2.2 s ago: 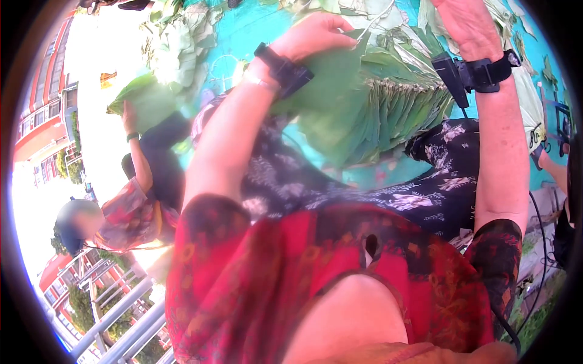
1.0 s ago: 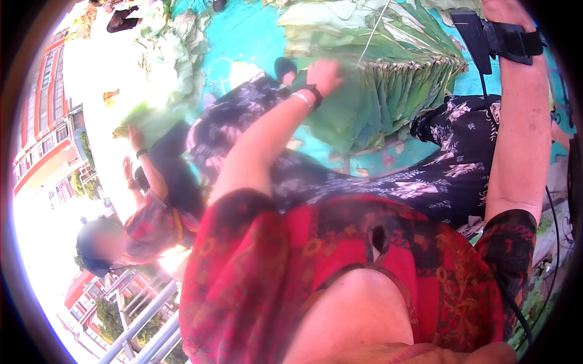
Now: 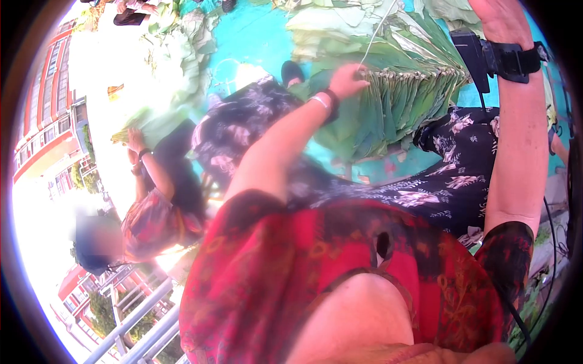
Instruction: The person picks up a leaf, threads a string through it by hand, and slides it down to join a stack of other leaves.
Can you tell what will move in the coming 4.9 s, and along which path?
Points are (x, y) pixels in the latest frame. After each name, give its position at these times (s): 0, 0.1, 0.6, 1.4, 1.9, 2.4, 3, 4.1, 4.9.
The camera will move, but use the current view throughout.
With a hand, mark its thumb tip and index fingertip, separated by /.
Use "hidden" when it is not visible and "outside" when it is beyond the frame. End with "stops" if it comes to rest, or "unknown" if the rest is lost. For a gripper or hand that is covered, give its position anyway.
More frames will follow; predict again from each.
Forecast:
white string: (378, 30) (374, 24) outside (375, 12) (383, 16) (370, 12) outside hidden hidden
broad green leaf: (341, 114) (336, 120) (299, 135) stops
broad green leaf: hidden hidden (320, 22) (323, 16) (296, 2) (330, 33) (329, 40) (333, 45) (337, 57)
left hand: (369, 85)/(365, 67) (370, 88)/(362, 64) (322, 28)/(323, 30) (291, 4)/(289, 5) outside outside outside outside/(344, 4) (341, 6)/(346, 15)

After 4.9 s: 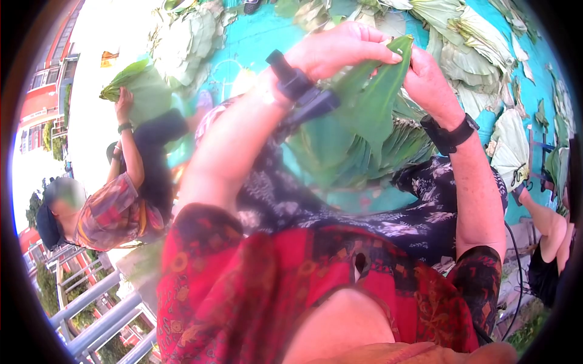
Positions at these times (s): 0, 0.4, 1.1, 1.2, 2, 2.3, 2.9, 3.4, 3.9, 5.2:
white string: hidden (384, 42) (399, 26) (401, 24) (398, 27) (409, 78) (415, 100) (415, 103) (413, 101) (401, 71)
broad green leaf: (375, 96) (366, 84) (381, 84) (382, 80) (360, 79) (333, 120) (330, 138) (329, 140) (332, 137) (323, 143)
left hand: (399, 58)/(397, 65) (388, 50)/(388, 58) (387, 40)/(392, 42) (384, 36)/(391, 37) (385, 53)/(382, 53) (361, 91)/(355, 87) (354, 116)/(350, 112) (333, 131)/(336, 120) (337, 131)/(333, 131) (323, 56)/(319, 54)
right hand: (386, 60)/(375, 57) (396, 60)/(384, 53) (405, 33)/(401, 26) (407, 30)/(402, 26) (411, 21)/(404, 18) (469, 16)/(455, 8) (478, 30)/(468, 21) (488, 36)/(474, 19) (491, 43)/(479, 29) (431, 32)/(421, 29)

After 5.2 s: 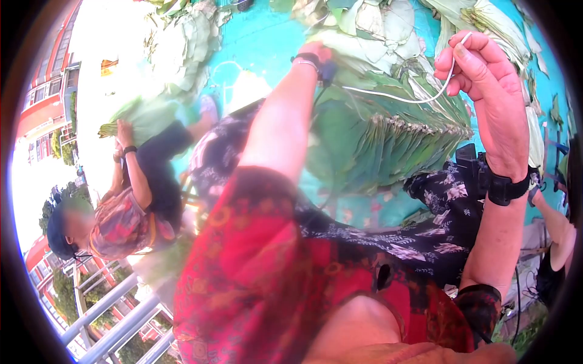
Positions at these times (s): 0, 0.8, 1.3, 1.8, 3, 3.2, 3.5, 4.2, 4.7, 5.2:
white string: (421, 101) (437, 111) (405, 131) (423, 130) (420, 135) (419, 119) (418, 123) hidden hidden hidden
broad green leaf: (353, 49) (358, 49) (411, 53) (421, 100) (392, 87) (378, 93) (372, 97) (367, 142) (363, 125) (365, 123)
left hand: (326, 55)/(322, 52) (332, 37)/(327, 31) (408, 38)/(400, 32) (381, 36)/outside (382, 40)/(390, 38) (385, 45)/(393, 42) (385, 41)/(392, 32) (401, 101)/(410, 97) (398, 85)/(407, 82) (399, 82)/(408, 79)
right hand: (463, 50)/(448, 43) (468, 45)/(454, 38) (419, 64)/(426, 43) (443, 64)/(437, 58) (435, 69)/(431, 66) (451, 50)/(440, 42) (442, 50)/(441, 47) (401, 90)/(398, 75) (414, 81)/(403, 68) (404, 81)/(395, 75)

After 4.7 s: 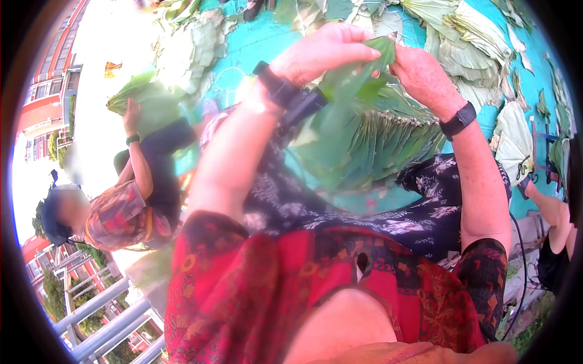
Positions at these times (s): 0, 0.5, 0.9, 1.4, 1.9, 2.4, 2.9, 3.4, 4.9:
white string: hidden hidden hidden (376, 49) (373, 35) (383, 40) (391, 83) (398, 98) (385, 95)
broad green leaf: (353, 93) (355, 93) (354, 99) (346, 92) (356, 95) (359, 96) (342, 132) (335, 146) (328, 138)
left hand: (377, 55)/(385, 56) (378, 54)/(386, 55) (380, 60)/(388, 61) (370, 47)/(376, 49) (369, 43)/(373, 43) (366, 54)/(370, 51) (352, 104)/(351, 95) (359, 126)/(359, 118) (313, 121)/(311, 118)
right hand: (392, 58)/(382, 51) (385, 60)/(378, 57) (385, 64)/(372, 61) (390, 61)/(379, 55) (389, 39)/(384, 29) (393, 27)/(390, 23) (405, 20)/(399, 16) (427, 25)/(419, 22) (451, 15)/(443, 10)

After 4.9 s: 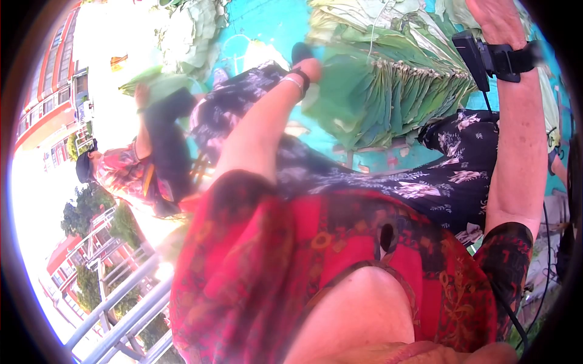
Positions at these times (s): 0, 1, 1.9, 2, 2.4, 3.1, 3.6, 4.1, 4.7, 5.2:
white string: (373, 27) outside outside outside outside (366, 12) (343, 2) outside outside outside
broad green leaf: hidden (331, 0) outside outside outside hidden hidden hidden hidden hidden
left hand: (320, 76)/(318, 73) (322, 12)/(322, 13) outside outside outside outside outside outside outside outside

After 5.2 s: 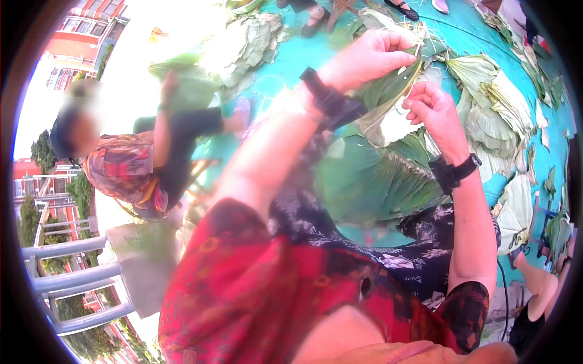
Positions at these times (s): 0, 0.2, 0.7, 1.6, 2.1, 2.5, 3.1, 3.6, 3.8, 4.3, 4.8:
white string: (408, 82) (399, 70) (397, 71) (429, 65) (420, 124) (424, 130) (436, 120) (449, 106) (415, 122) (410, 139) (399, 144)
broad green leaf: (383, 93) (365, 80) (372, 106) (448, 183) (382, 175) (372, 173) (367, 168) (360, 170) stops
pale green leaf: (397, 126) (397, 126) (397, 126) (397, 126) (397, 126) (397, 126) (397, 126) (413, 110) (425, 103) (430, 105) (413, 110)
left hand: (414, 60)/(416, 56) (400, 45)/(402, 41) (394, 44)/(396, 40) (405, 94)/(403, 87) (381, 146)/(378, 138) (379, 154)/(374, 147) (372, 155)/(371, 152) (373, 132)/(372, 126) (374, 104)/(374, 100) (411, 80)/(412, 79) (411, 88)/(418, 83)
right hand: (411, 103)/(407, 95) (409, 97)/(405, 89) (403, 86)/(402, 81) (451, 53)/(444, 49) (476, 70)/(472, 61) (477, 74)/(474, 67) (487, 78)/(483, 70) (478, 73)/(474, 70) (455, 82)/(453, 80) (427, 97)/(426, 95) (434, 96)/(430, 94)

